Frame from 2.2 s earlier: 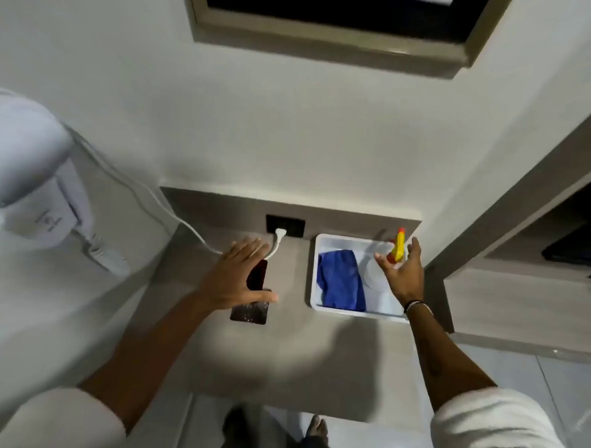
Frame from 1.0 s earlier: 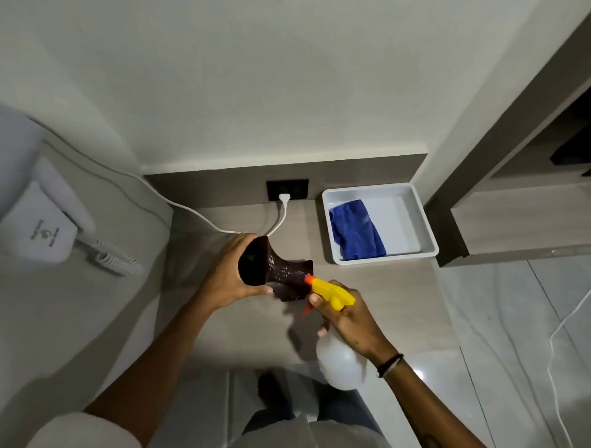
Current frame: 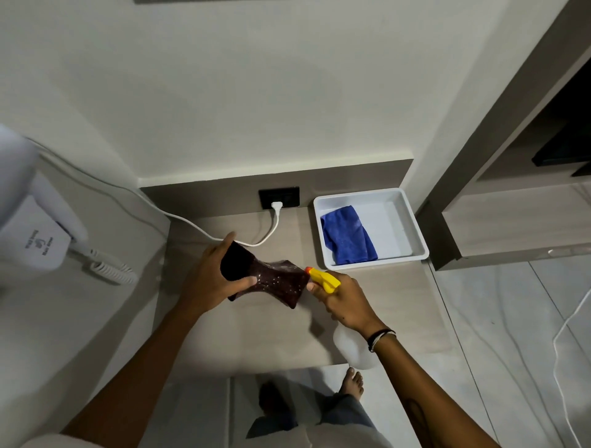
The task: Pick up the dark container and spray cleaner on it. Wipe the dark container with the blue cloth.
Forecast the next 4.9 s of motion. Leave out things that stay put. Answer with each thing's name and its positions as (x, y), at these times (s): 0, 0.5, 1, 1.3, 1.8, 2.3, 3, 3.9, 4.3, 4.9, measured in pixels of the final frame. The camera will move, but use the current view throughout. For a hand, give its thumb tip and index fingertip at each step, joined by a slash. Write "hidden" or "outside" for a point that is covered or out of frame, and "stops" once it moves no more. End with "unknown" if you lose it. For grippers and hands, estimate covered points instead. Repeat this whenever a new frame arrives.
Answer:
dark red vase: (266, 276) (264, 285) (265, 283) (267, 282) (256, 281) (254, 273) (261, 284) (267, 285) (269, 283) (270, 264)
spray bottle with yellow trigger head: (346, 325) (338, 325) (329, 323) (344, 328) (345, 327) (321, 320) (347, 325) (362, 325) (385, 270) (394, 216)
left hand: (256, 281)/(238, 238) (258, 271)/(242, 260) (254, 309)/(243, 254) (255, 310)/(244, 255) (247, 269)/(222, 250) (242, 302)/(232, 255) (244, 271)/(231, 279) (258, 291)/(242, 261) (264, 280)/(256, 241) (269, 288)/(268, 238)
right hand: (309, 282)/(311, 278) (295, 289)/(292, 283) (286, 290)/(283, 277) (300, 293)/(309, 293) (302, 292)/(309, 296) (275, 287)/(275, 277) (305, 289)/(314, 293) (313, 300)/(326, 300) (363, 241)/(366, 235) (386, 197)/(399, 187)

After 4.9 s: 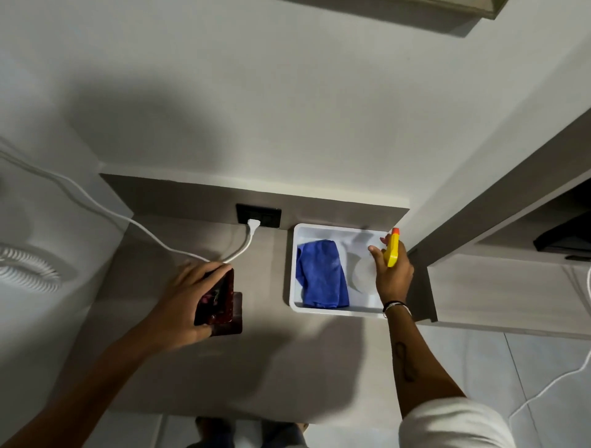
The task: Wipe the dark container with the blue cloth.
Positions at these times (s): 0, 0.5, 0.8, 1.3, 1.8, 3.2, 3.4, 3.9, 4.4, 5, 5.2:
dark red vase: (220, 302) (219, 305) (220, 303) (219, 303) (205, 315) (185, 316) (188, 316) (190, 313) (191, 321) (198, 330) (199, 326)
blue cloth: (321, 274) (321, 274) (321, 274) (320, 270) (330, 278) (218, 329) (192, 324) (205, 323) (253, 327) (253, 331) (197, 340)
left hand: (213, 329)/(227, 268) (211, 329)/(229, 269) (227, 331)/(225, 263) (227, 326)/(225, 265) (182, 340)/(186, 281) (173, 347)/(180, 283) (173, 347)/(178, 284) (176, 342)/(183, 278) (160, 322)/(155, 288) (172, 368)/(172, 308) (173, 359)/(176, 306)
right hand: (371, 246)/(388, 237) (348, 298)/(353, 294) (301, 273)/(313, 245) (306, 271)/(312, 247) (342, 275)/(346, 252) (204, 320)/(216, 294) (189, 327)/(196, 293) (198, 324)/(209, 293) (262, 318)/(260, 301) (262, 327)/(266, 307) (193, 335)/(198, 309)

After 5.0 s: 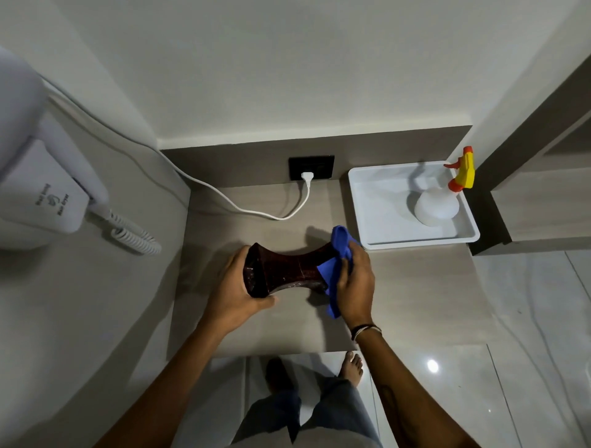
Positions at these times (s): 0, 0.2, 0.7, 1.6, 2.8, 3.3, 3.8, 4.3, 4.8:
dark red vase: (289, 271) (290, 267) (283, 263) (294, 261) (313, 259) (309, 256) (312, 259) (294, 261) (298, 268)
blue cloth: (336, 269) (294, 277) (321, 271) (340, 271) (292, 264) (274, 261) (280, 263) (347, 279) (340, 267)
left hand: (276, 304)/(265, 251) (277, 296)/(263, 253) (280, 291)/(263, 243) (282, 288)/(264, 243) (285, 284)/(279, 242) (278, 278)/(267, 239) (274, 289)/(257, 237) (288, 270)/(270, 240) (276, 293)/(269, 225)
right hand: (345, 262)/(344, 245) (290, 272)/(288, 249) (309, 275)/(307, 245) (348, 272)/(344, 247) (292, 277)/(291, 241) (278, 287)/(274, 246) (282, 290)/(274, 253) (357, 269)/(351, 257) (348, 256)/(338, 249)

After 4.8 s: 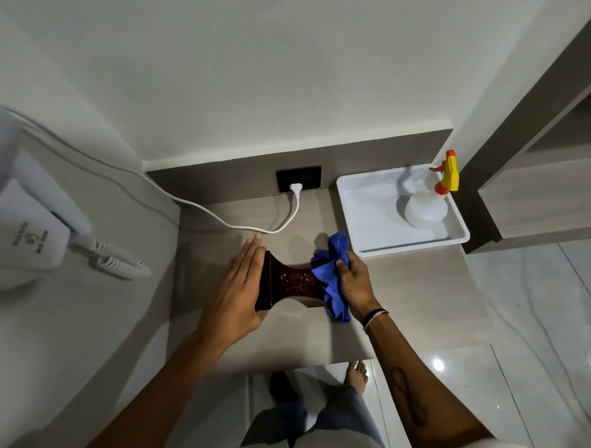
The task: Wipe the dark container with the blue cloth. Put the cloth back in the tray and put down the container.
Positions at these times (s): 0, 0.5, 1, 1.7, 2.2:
dark red vase: (291, 282) (304, 280) (289, 281) (298, 273) (307, 257)
blue cloth: (333, 277) (282, 285) (293, 286) (330, 273) (371, 210)
left hand: (270, 309)/(258, 242) (275, 301)/(263, 253) (262, 311)/(248, 259) (277, 308)/(269, 245) (325, 293)/(296, 229)
right hand: (341, 266)/(331, 259) (284, 308)/(272, 270) (293, 313)/(282, 270) (336, 287)/(329, 252) (385, 208)/(375, 181)

